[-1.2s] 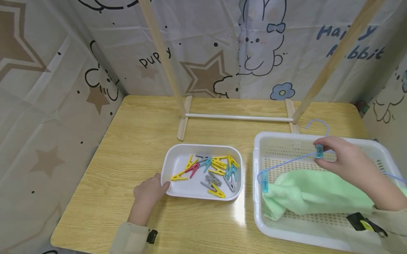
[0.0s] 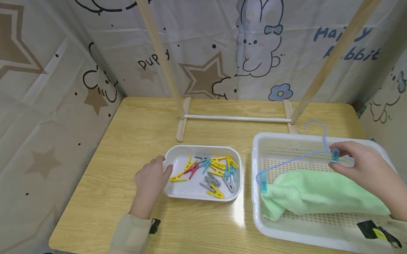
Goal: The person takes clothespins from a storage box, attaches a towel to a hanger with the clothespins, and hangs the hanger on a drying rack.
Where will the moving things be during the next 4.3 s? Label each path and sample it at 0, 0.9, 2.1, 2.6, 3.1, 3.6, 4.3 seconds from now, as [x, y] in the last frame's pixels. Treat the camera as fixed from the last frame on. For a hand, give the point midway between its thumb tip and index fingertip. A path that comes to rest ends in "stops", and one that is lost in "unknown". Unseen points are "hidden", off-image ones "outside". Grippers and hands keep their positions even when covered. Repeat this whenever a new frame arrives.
teal clothespin: [335, 155] [339, 158] [342, 162] [344, 163] [347, 165] [349, 166] [353, 168]
left hand: [165, 162] [187, 146] [211, 136] [219, 136] [227, 139] [233, 137] [239, 136]
right hand: [323, 156] [325, 158] [329, 162] [331, 163] [334, 164] [334, 165] [336, 167]

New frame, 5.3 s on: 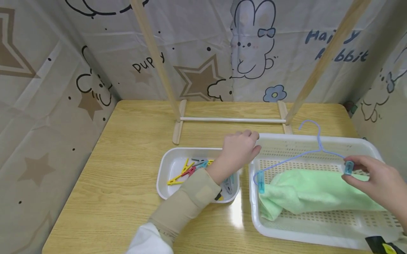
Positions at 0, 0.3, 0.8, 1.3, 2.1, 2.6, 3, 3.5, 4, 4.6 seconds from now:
blue wire hanger: [321, 150] [321, 150] [321, 150] [321, 150] [321, 150] [321, 150] [320, 150] [323, 150] [324, 150] [333, 149]
left hand: [251, 142] [257, 145] [266, 147] [276, 150] [284, 158] [282, 161] [282, 164] [283, 165] [285, 166] [288, 166]

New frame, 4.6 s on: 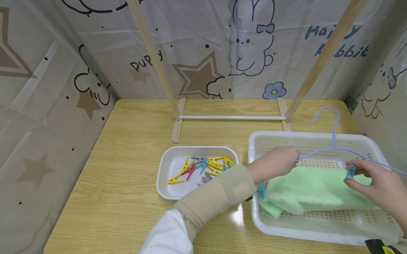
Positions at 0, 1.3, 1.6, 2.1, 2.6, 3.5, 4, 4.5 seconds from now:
blue wire hanger: [333, 147] [359, 150] [365, 149] [373, 143] [372, 136] [377, 125] [378, 115] [371, 102]
light green towel: [320, 188] [319, 187] [318, 185] [319, 181] [322, 175] [322, 166] [318, 160] [317, 155]
teal clothespin: [261, 190] hidden hidden [261, 151] [259, 143] [253, 135] [249, 131] [240, 125]
teal clothespin: [350, 172] [352, 174] [352, 173] [354, 171] [364, 164] [374, 161] [377, 162] [378, 161]
left hand: [288, 164] [298, 161] [302, 156] [304, 148] [304, 141] [302, 133] [300, 122] [290, 113]
right hand: [335, 171] [336, 172] [335, 172] [338, 170] [351, 161] [362, 158] [365, 154] [368, 154]

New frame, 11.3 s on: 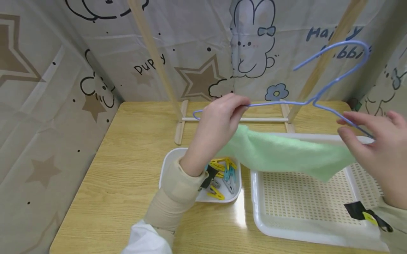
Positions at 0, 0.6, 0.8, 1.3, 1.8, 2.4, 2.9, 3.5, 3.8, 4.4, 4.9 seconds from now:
blue wire hanger: [313, 102] [303, 103] [304, 102] [304, 102] [307, 99] [307, 84] [307, 74] [301, 61] [300, 55] [295, 51] [299, 47]
light green towel: [291, 155] [282, 154] [282, 153] [282, 153] [283, 152] [282, 146] [283, 138] [280, 130] [278, 127] [277, 125] [279, 122]
teal clothespin: hidden hidden hidden [206, 120] [208, 118] [209, 110] [209, 102] [207, 93] [207, 87] [208, 82] [210, 79]
left hand: [243, 107] [234, 109] [227, 110] [208, 115] [189, 120] [176, 142] [173, 153] [167, 162] [164, 165] [158, 172] [157, 181]
right hand: [334, 120] [325, 120] [325, 118] [325, 118] [329, 113] [332, 102] [332, 93] [328, 79] [325, 76] [321, 72] [322, 70]

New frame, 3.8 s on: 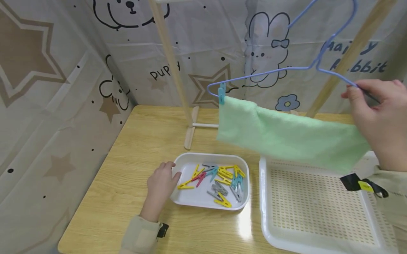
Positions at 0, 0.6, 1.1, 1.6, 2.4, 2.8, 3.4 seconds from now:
blue wire hanger: [315, 66] [310, 62] [314, 58] [313, 50] [314, 22] [302, 24] [297, 35]
light green towel: [291, 135] [290, 133] [291, 131] [292, 125] [294, 103] [294, 103] [288, 110]
teal clothespin: [222, 94] [223, 89] [225, 86] [229, 78] [239, 50] [241, 50] [236, 61]
left hand: [175, 168] [168, 174] [166, 183] [168, 186] stops
right hand: [340, 87] [336, 83] [337, 81] [336, 72] [334, 49] [324, 49] [316, 58]

